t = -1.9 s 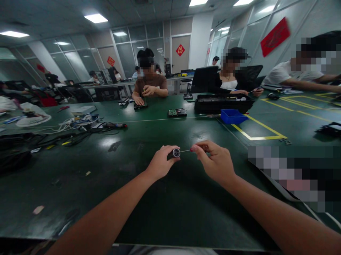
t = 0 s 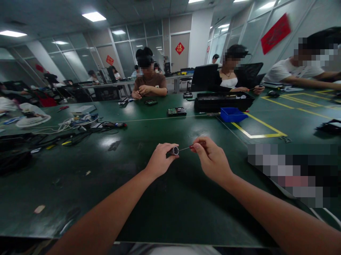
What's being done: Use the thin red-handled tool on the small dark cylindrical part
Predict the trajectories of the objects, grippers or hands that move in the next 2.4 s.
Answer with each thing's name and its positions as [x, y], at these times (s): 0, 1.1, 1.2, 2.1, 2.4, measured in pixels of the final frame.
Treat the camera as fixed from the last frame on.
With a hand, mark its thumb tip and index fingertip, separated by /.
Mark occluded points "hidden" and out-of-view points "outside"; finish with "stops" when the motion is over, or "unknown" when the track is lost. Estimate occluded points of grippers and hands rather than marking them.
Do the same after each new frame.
small dark cylindrical part with silver rim: [173, 152] [174, 152] [174, 152] [167, 145] [167, 149]

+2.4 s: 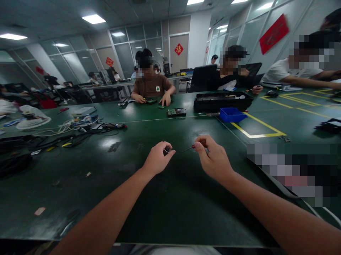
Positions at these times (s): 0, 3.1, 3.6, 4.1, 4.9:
small dark cylindrical part with silver rim: [167, 150] hidden hidden hidden [174, 155]
right hand: [196, 143]/[194, 144] [190, 146]/[188, 148] [190, 147]/[188, 148] [190, 147]/[188, 148] [188, 149]/[189, 154]

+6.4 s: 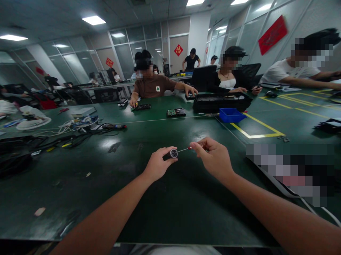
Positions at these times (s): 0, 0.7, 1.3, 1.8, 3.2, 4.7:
small dark cylindrical part with silver rim: [172, 154] [171, 155] [172, 153] [171, 153] [172, 155] [182, 158]
left hand: [176, 159]/[178, 148] [176, 159]/[178, 149] [176, 158]/[178, 147] [175, 158]/[177, 147] [176, 160]/[178, 149] [186, 163]/[185, 158]
right hand: [191, 143]/[194, 149] [194, 146]/[190, 143] [197, 139]/[194, 142] [192, 147]/[190, 145] [195, 146]/[193, 146] [197, 142]/[195, 143]

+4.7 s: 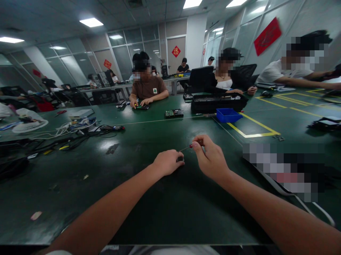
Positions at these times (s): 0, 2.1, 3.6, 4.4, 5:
small dark cylindrical part with silver rim: [180, 159] hidden hidden [164, 143] [175, 156]
right hand: [194, 142]/[192, 143] [190, 145]/[188, 145] [189, 145]/[188, 146] [188, 147]/[186, 144] [195, 142]/[194, 142]

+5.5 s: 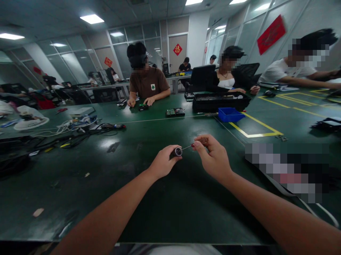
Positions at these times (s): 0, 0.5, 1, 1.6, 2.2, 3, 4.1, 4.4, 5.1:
small dark cylindrical part with silver rim: [176, 152] [174, 150] [173, 150] [174, 149] [174, 149] [174, 150] [175, 151] [175, 152] [170, 148]
left hand: [181, 158]/[182, 147] [180, 155]/[179, 145] [178, 154]/[179, 145] [179, 154]/[179, 145] [179, 154]/[179, 144] [179, 155]/[180, 144] [179, 157]/[180, 146] [179, 158]/[180, 148] [176, 152]/[174, 143]
right hand: [195, 142]/[194, 141] [192, 144]/[192, 144] [195, 142]/[193, 140] [201, 136]/[197, 139] [197, 140]/[194, 141] stops

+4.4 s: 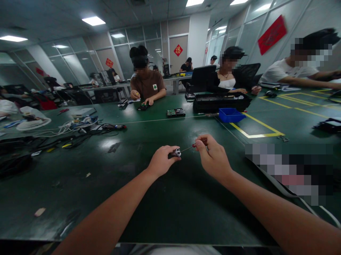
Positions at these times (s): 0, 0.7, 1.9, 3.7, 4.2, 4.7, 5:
small dark cylindrical part with silver rim: [175, 153] [171, 148] [159, 145] hidden hidden [20, 184] [78, 164]
left hand: [180, 158]/[180, 148] [176, 152]/[175, 144] [163, 139]/[165, 140] unknown
right hand: [197, 141]/[195, 143] [197, 141]/[195, 143] [195, 142]/[193, 144] [192, 144]/[190, 146] stops

